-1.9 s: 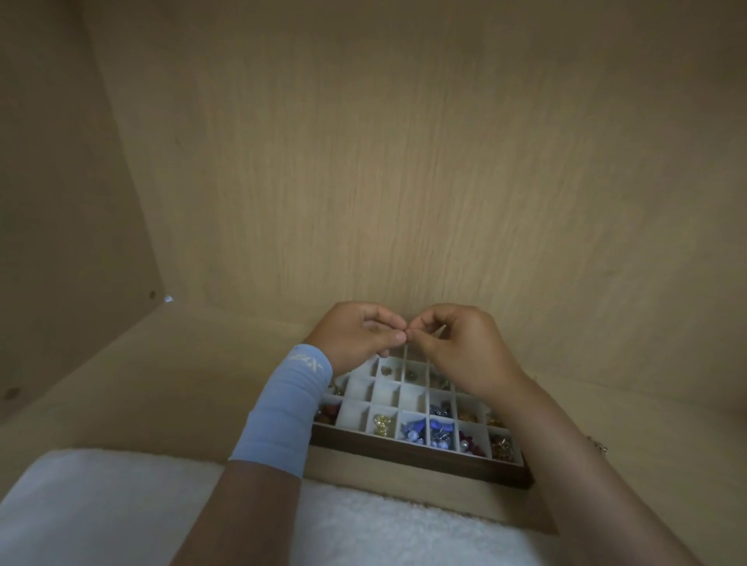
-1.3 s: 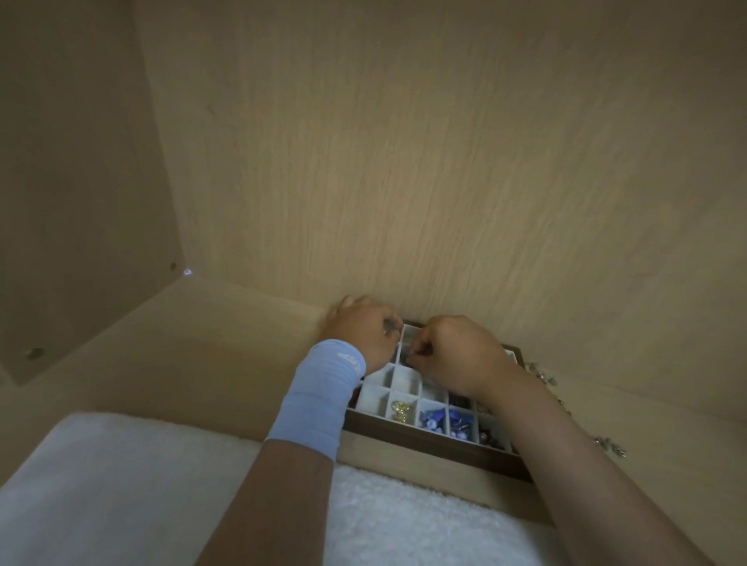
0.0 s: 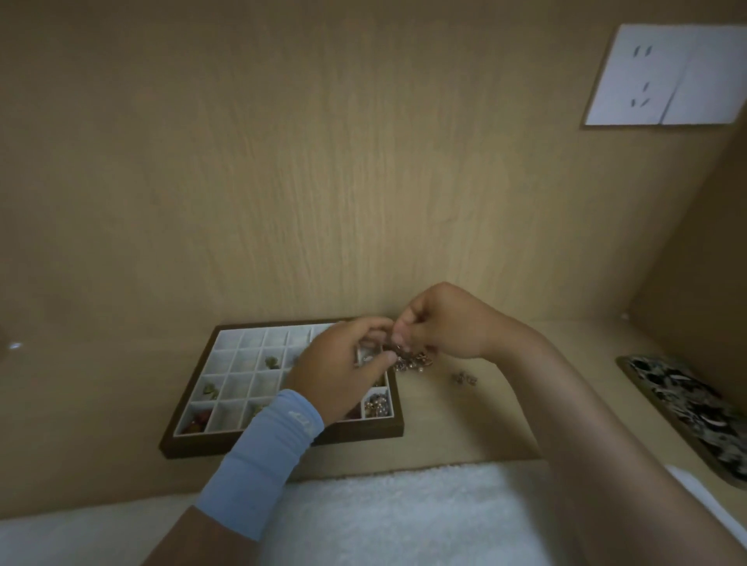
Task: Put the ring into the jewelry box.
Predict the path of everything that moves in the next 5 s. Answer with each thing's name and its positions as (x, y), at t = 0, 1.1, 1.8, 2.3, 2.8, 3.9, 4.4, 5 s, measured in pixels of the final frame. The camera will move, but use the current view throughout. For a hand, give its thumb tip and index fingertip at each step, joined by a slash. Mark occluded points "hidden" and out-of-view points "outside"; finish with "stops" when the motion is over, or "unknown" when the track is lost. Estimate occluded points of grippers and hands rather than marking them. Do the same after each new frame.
silver ring with pearl: hidden hidden hidden (249, 331) (256, 350) (254, 308) (247, 316) (249, 324)
left hand: (392, 353)/(399, 330) (320, 315)/(330, 310) (238, 324)/(248, 324) (241, 328)/(245, 332) (237, 347)/(247, 344) (243, 307)/(262, 298) (228, 303)/(243, 303) (234, 328)/(240, 326)
right hand: (398, 340)/(397, 347) (419, 356)/(417, 365) (287, 341)/(286, 343) (242, 337)/(242, 336) (257, 362)/(255, 365) (258, 302)/(252, 301) (253, 314)/(251, 313) (253, 315)/(250, 320)

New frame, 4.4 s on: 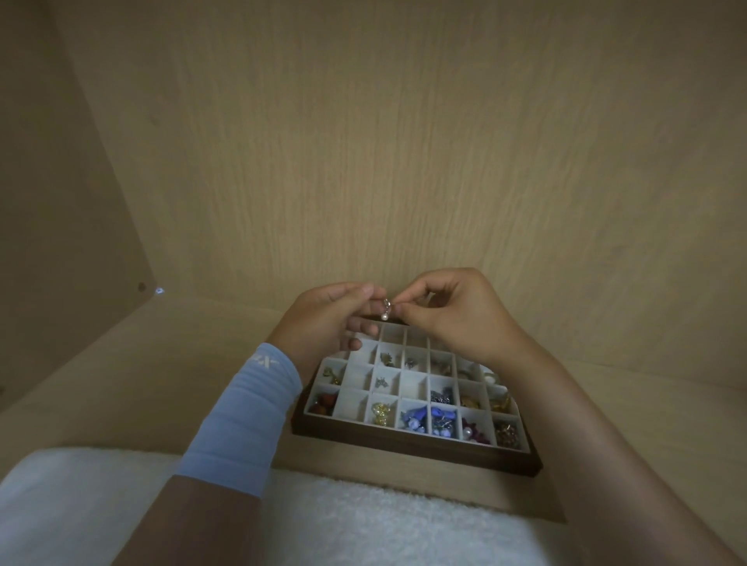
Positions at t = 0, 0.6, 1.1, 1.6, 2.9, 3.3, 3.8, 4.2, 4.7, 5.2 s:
silver ring with pearl: (386, 309) (382, 317) (371, 337) (362, 355) stops
ornate silver ring: hidden hidden hidden hidden (573, 417) (570, 398) (563, 373) (519, 353) hidden hidden
left hand: (374, 293)/(386, 295) (370, 318)/(375, 317) (343, 339)/(355, 327) (345, 330)/(355, 320) (589, 416)/(589, 408) (559, 405)/(573, 396) (571, 384)/(563, 370) (513, 355)/(519, 349) (383, 373)/(401, 366) (384, 369)/(401, 357)
right hand: (395, 309)/(393, 307) (390, 309)/(386, 313) (357, 341)/(355, 344) (386, 335)/(379, 336) (595, 422)/(590, 420) (582, 387)/(584, 398) (569, 362)/(570, 380) (527, 340)/(526, 357) (418, 366)/(419, 374) (406, 380)/(401, 378)

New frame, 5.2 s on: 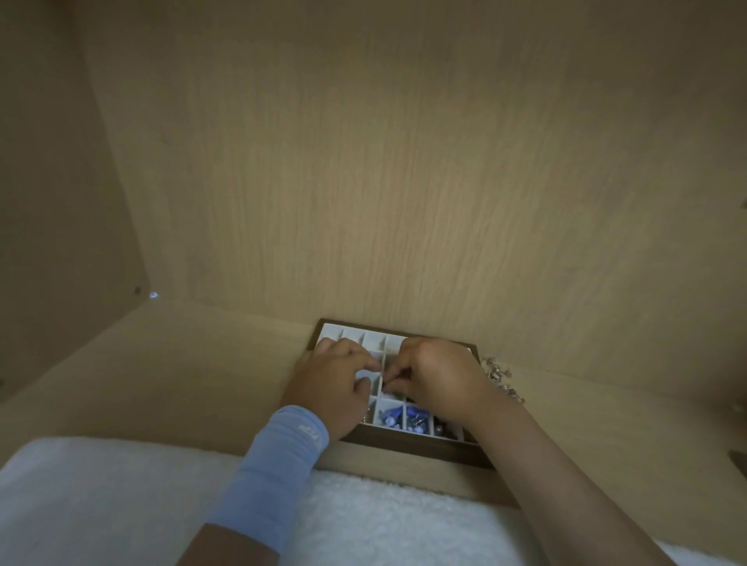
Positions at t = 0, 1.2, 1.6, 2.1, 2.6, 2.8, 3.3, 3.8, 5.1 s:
small silver ring: hidden (513, 396) (503, 373) (461, 336) (432, 315) (400, 302) (390, 326) hidden (339, 379)
left hand: (366, 371)/(382, 360) (511, 403)/(524, 385) (501, 379)/(513, 372) (456, 337)/(463, 337) (426, 315)/(433, 312) (395, 308)/(398, 301) (385, 323)/(387, 321) (341, 346)/(346, 334) (490, 386)/(497, 387)
right hand: (385, 381)/(381, 380) (524, 400)/(518, 402) (504, 367)/(504, 377) (463, 340)/(459, 328) (438, 317)/(432, 309) (403, 304)/(404, 299) (396, 324)/(390, 325) (356, 359)/(356, 360) (518, 424)/(511, 411)

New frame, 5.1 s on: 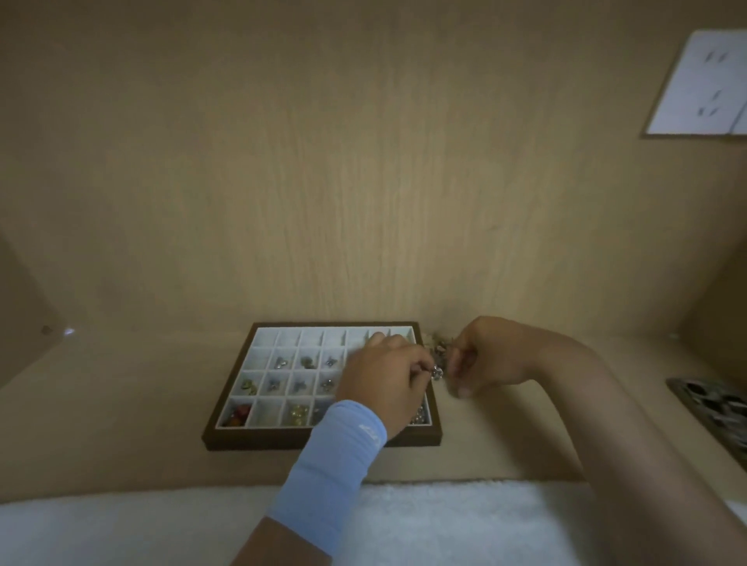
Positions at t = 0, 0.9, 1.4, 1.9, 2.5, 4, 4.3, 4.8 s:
small silver ring: hidden (403, 329) (295, 297) (286, 301) (288, 335) hidden hidden hidden
silver ring with pearl: hidden hidden hidden hidden hidden hidden (436, 365) (424, 330)
left hand: (426, 364)/(435, 363) (397, 332)/(403, 324) (292, 304)/(296, 295) (282, 306)/(286, 299) (283, 323)/(291, 332) (436, 370)/(436, 349) (431, 367)/(435, 346) (418, 341)/(422, 321)
right hand: (460, 396)/(452, 384) (407, 326)/(404, 320) (298, 288)/(301, 290) (293, 298)/(289, 301) (292, 332)/(288, 336) (449, 372)/(438, 363) (442, 368)/(434, 366) (424, 324)/(414, 315)

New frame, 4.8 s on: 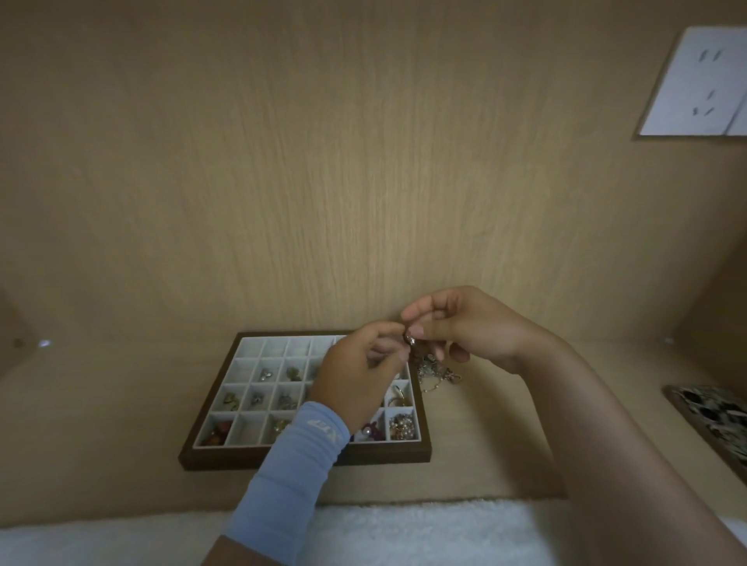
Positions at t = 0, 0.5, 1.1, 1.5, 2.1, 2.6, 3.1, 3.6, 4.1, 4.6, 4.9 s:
silver ring with pearl: (411, 340) (372, 321) (292, 309) (244, 304) (242, 324) (254, 375) (253, 377) hidden hidden hidden hidden
left hand: (405, 351)/(408, 330) (366, 326)/(372, 322) (289, 312)/(292, 306) (242, 303)/(248, 294) (237, 314)/(239, 310) (234, 359)/(251, 334) (235, 348)/(256, 328) (370, 347)/(383, 338) (434, 388)/(432, 365) (425, 372)/(430, 355) (425, 374)/(430, 358)
right hand: (411, 333)/(401, 324) (379, 322)/(377, 320) (300, 312)/(297, 307) (251, 306)/(246, 298) (241, 319)/(240, 314) (262, 361)/(280, 368) (266, 343)/(279, 352) (427, 344)/(416, 349) (450, 387)/(453, 378) (453, 367)/(449, 368) (444, 381)/(441, 377)

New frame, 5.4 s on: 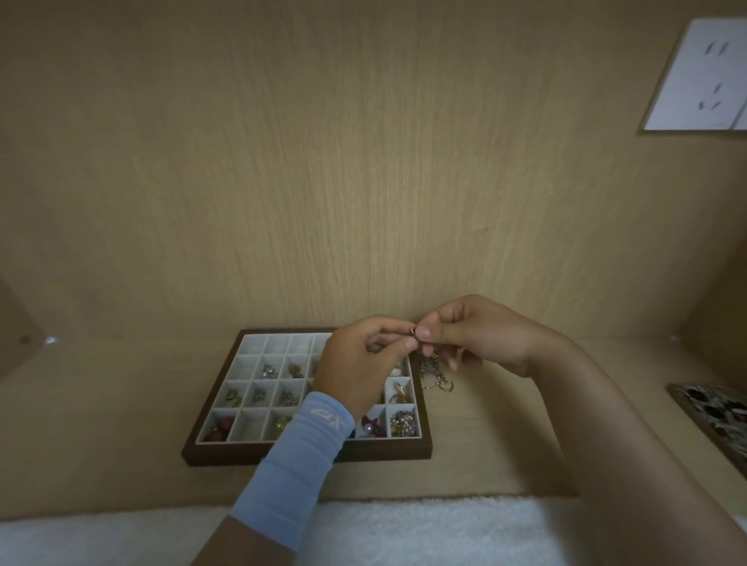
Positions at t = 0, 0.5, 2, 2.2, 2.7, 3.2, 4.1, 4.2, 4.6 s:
silver ring with stone: (413, 333) (373, 319) (268, 311) (256, 351) (256, 400) hidden hidden hidden hidden
left hand: (411, 342)/(415, 330) (366, 329)/(369, 317) (267, 319)/(266, 308) (243, 339)/(250, 328) (257, 342)/(266, 332) (374, 347)/(386, 343) (403, 355)/(411, 333) (407, 358)/(415, 334) (418, 351)/(419, 341)
right hand: (414, 332)/(415, 347) (378, 314)/(373, 334) (273, 306)/(273, 311) (260, 346)/(260, 351) (252, 389)/(262, 389) (430, 348)/(422, 353) (428, 337)/(426, 348) (424, 337)/(424, 350) (416, 330)/(417, 355)

